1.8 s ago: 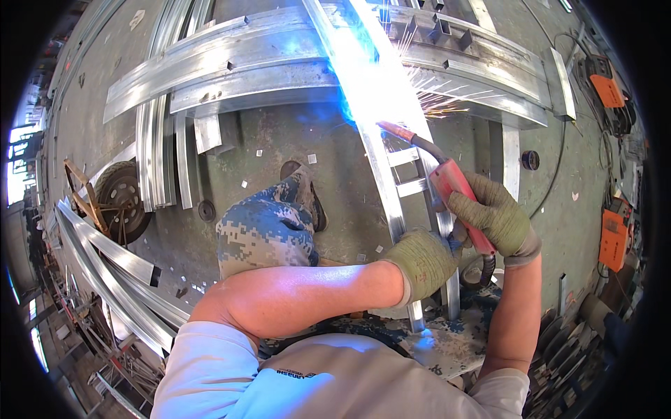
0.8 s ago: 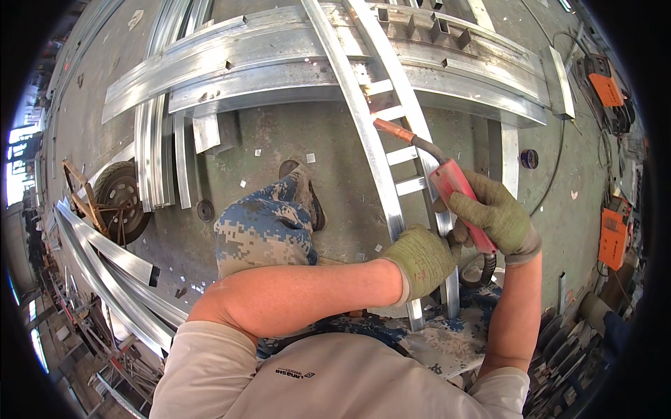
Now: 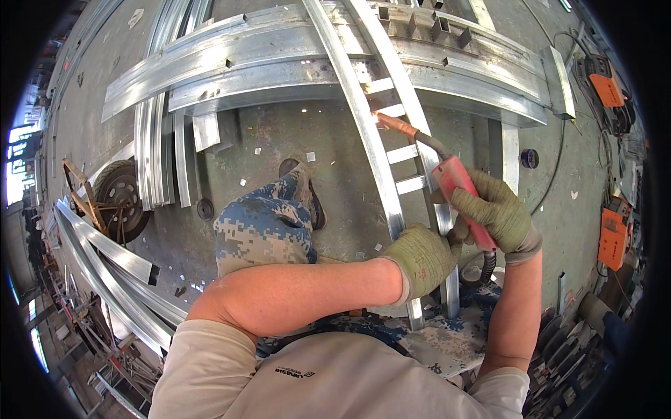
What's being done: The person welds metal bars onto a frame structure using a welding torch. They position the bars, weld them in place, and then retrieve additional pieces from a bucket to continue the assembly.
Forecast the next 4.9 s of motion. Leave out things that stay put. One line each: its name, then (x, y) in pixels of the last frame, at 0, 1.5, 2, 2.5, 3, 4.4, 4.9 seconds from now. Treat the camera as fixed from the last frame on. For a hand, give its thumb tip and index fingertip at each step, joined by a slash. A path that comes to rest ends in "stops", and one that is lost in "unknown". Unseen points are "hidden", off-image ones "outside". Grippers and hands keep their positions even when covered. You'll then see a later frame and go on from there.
red-handled welding torch: (452, 176) hidden (454, 177) (467, 194) (459, 209) (454, 212) (455, 214)
left hand: (430, 270)/(442, 241) (429, 270)/(439, 244) (429, 272)/(441, 246) (426, 273)/(442, 243) (419, 283)/(439, 259) (424, 282)/(438, 261) (424, 282)/(437, 264)

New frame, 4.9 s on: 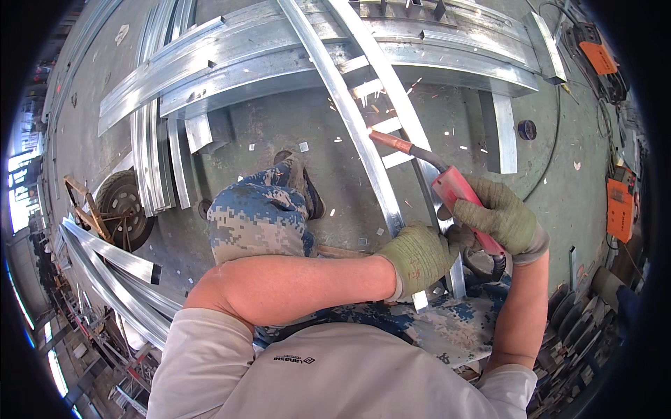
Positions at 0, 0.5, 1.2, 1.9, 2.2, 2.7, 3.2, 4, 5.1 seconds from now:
red-handled welding torch: (451, 185) (453, 186) (454, 187) (456, 185) (454, 187) (454, 186) (465, 194) (454, 206) (448, 207)
ladder-like metal frame: (367, 89) (366, 89) (368, 88) (366, 88) (366, 88) (367, 87) (366, 85) (359, 82) (351, 83)
left hand: (428, 262)/(440, 243) (426, 265)/(438, 244) (425, 267)/(438, 247) (423, 265)/(436, 245) (426, 267)/(437, 248) (427, 264)/(436, 247) (407, 277)/(448, 234) (403, 288)/(446, 239) (393, 291)/(435, 242)
right hand: (455, 208)/(444, 193) (456, 209)/(446, 201) (457, 206)/(446, 194) (460, 204)/(450, 197) (458, 204)/(447, 195) (458, 206)/(447, 193) (468, 214)/(457, 198) (456, 225)/(447, 213) (451, 226)/(443, 214)

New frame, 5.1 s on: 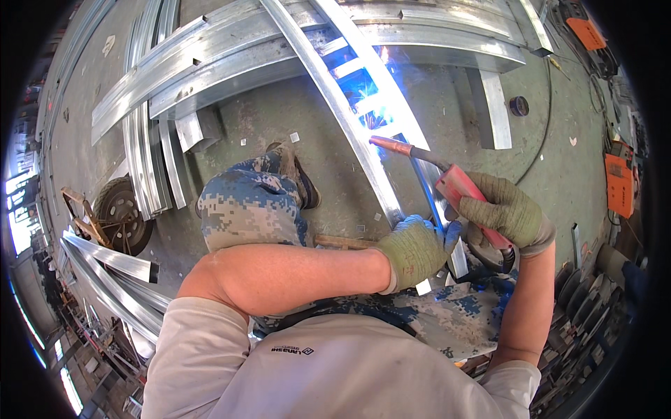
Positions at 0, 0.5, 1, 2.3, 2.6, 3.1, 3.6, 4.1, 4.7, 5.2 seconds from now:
red-handled welding torch: (455, 184) (451, 186) (451, 188) (449, 187) (447, 189) (446, 189) (446, 185) (446, 185) (441, 186) (439, 184)
ladder-like metal frame: (349, 68) (345, 69) (342, 70) (338, 71) (338, 71) (337, 71) (333, 71) stops
right hand: (459, 204)/(450, 193) (457, 206)/(448, 194) (454, 211)/(445, 196) (451, 209)/(443, 194) (450, 212)/(442, 197) (450, 212)/(441, 196) (452, 205)/(441, 192) (451, 206)/(440, 193) (446, 207)/(438, 194) (443, 207)/(434, 191)

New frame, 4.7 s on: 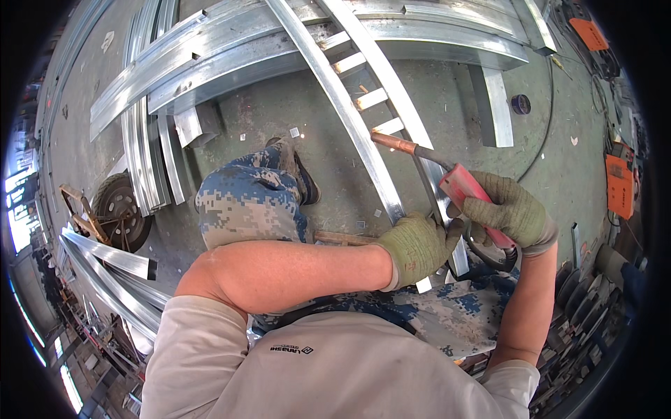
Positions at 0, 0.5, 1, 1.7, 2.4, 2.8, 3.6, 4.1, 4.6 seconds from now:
red-handled welding torch: (458, 183) (455, 182) (454, 179) (493, 153) (471, 221) (455, 202) (442, 192) (446, 188) (451, 193)
ladder-like metal frame: (350, 63) (348, 62) (349, 61) (348, 60) (356, 51) (365, 53) (370, 54) (372, 55) (375, 56)
left hand: (407, 269)/(450, 221) (408, 269)/(449, 223) (405, 273)/(446, 222) (405, 262)/(452, 220) (438, 224)/(459, 203) (413, 219)/(430, 195) (411, 219)/(411, 199) (419, 219)/(415, 204) (423, 221)/(421, 199)
right hand: (462, 205)/(454, 191) (459, 205)/(451, 188) (458, 204)/(449, 182) (505, 182)/(481, 149) (464, 248)/(473, 208) (442, 227)/(457, 192) (433, 210)/(443, 183) (438, 209)/(446, 183) (442, 214)/(449, 188)

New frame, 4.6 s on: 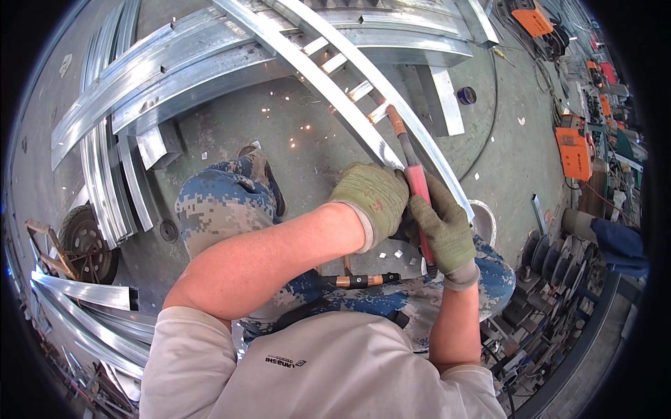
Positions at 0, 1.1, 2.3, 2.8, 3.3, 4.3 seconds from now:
red-handled welding torch: (416, 179) (419, 179) (417, 186) (422, 185) (447, 164) (417, 154)
ladder-like metal frame: (334, 64) (338, 65) (340, 66) (341, 67) (341, 67) (348, 68)
left hand: (393, 210)/(387, 191) (395, 213)/(390, 198) (394, 218)/(388, 205) (397, 217)/(390, 206) (412, 203)/(407, 179) (397, 208)/(395, 192)
right hand: (413, 198)/(413, 176) (416, 199)/(416, 177) (415, 205)/(417, 180) (417, 205)/(417, 184) (440, 192)/(442, 161) (416, 177)/(419, 157)

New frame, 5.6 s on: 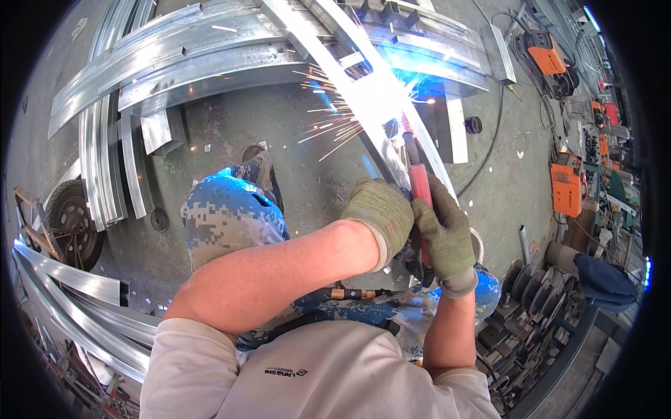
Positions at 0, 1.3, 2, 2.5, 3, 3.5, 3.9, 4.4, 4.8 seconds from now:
red-handled welding torch: (419, 179) (421, 182) (417, 185) (421, 184) (421, 185) (433, 150) (408, 147) stops
left hand: (390, 230)/(390, 215) (393, 231)/(392, 217) (389, 236)/(388, 220) (388, 242)/(389, 218) (388, 244)/(389, 222) (391, 238)/(397, 222) (386, 258)/(388, 249) (392, 255)/(395, 246) (394, 255)/(399, 243)
right hand: (416, 203)/(423, 182) (417, 205)/(424, 184) (415, 206)/(422, 183) (415, 205)/(423, 184) (415, 206)/(422, 184) (434, 173)/(433, 151) (404, 167)/(410, 151) (407, 159)/(414, 140) (408, 165)/(415, 145)

